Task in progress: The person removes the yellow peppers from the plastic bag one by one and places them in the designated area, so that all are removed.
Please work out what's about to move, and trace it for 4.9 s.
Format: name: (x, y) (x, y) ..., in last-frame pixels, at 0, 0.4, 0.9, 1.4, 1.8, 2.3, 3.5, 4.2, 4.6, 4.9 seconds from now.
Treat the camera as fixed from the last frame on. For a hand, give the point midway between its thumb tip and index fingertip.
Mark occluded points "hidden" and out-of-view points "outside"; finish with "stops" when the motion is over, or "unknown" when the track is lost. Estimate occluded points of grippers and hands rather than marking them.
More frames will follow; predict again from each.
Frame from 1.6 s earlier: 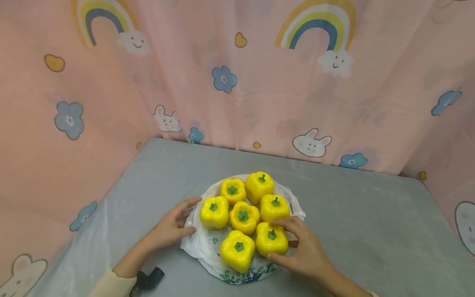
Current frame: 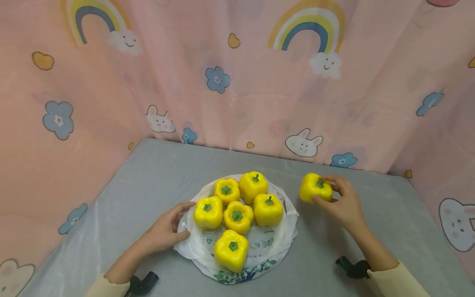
yellow bell pepper: (268, 210) (268, 210) (268, 210) (268, 210) (268, 210) (268, 209) (320, 183) (344, 189) (339, 194) (339, 193)
right hand: (323, 188) (321, 184) (321, 185) (313, 184) (285, 196) (271, 205) (322, 180) (347, 182) (342, 186) (341, 185)

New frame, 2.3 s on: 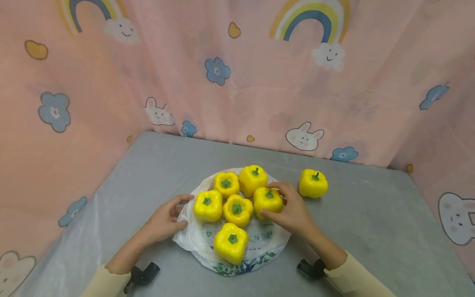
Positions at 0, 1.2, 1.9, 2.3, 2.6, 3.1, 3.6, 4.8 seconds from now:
yellow bell pepper: (267, 202) (321, 177) (344, 183) (339, 188) stops
right hand: (270, 199) (323, 174) (348, 176) (342, 180) (342, 179) (325, 168) (282, 167) (262, 172)

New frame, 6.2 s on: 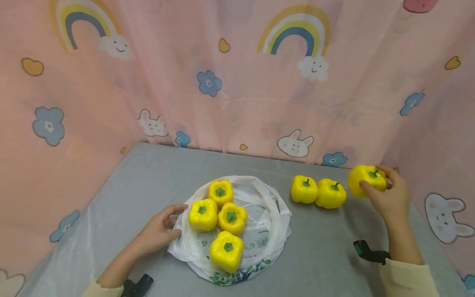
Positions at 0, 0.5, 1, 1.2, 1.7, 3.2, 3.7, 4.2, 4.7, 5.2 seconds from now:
yellow bell pepper: (367, 181) (357, 194) stops
yellow bell pepper: (232, 219) (232, 219) (232, 219) (232, 219) (232, 219) (232, 219) (232, 218) (244, 212) (288, 209) (302, 216)
right hand: (375, 173) (365, 186) (363, 186) (363, 182) (334, 175) (237, 212) (235, 211) (248, 205) (291, 201) (305, 206)

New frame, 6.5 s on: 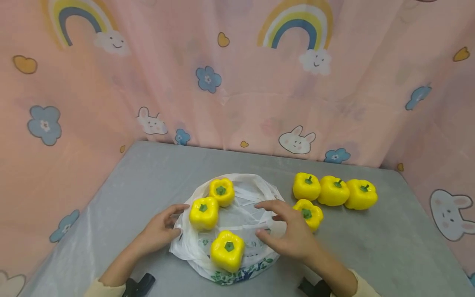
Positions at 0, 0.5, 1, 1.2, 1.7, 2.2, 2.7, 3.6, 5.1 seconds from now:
yellow bell pepper: (227, 251) (227, 250) (237, 238) (254, 225) (316, 201) (344, 207) (337, 213) stops
yellow bell pepper: (204, 213) (204, 213) (204, 213) (204, 213) (204, 213) (204, 213) (204, 213) (204, 213) (224, 207)
right hand: (262, 217) (228, 241) (236, 235) (254, 221) (317, 194) (343, 198) (337, 204) (291, 186) (229, 205)

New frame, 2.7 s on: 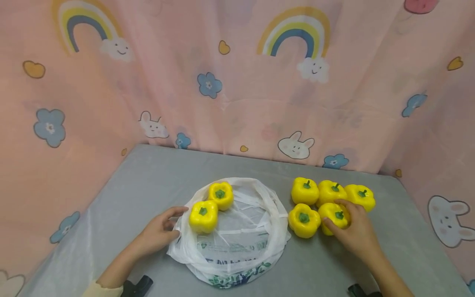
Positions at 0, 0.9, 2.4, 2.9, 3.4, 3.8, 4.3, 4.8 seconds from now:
yellow bell pepper: (203, 217) (203, 217) (223, 210) (288, 197) (379, 209) (371, 222) (365, 223) (365, 223)
right hand: (335, 209) (289, 190) (227, 208) (294, 194) (379, 204) (378, 217) (369, 218) (368, 204)

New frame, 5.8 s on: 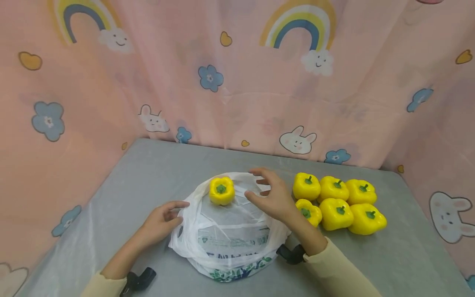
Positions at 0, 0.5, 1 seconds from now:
right hand: (255, 182) (232, 184) (226, 187)

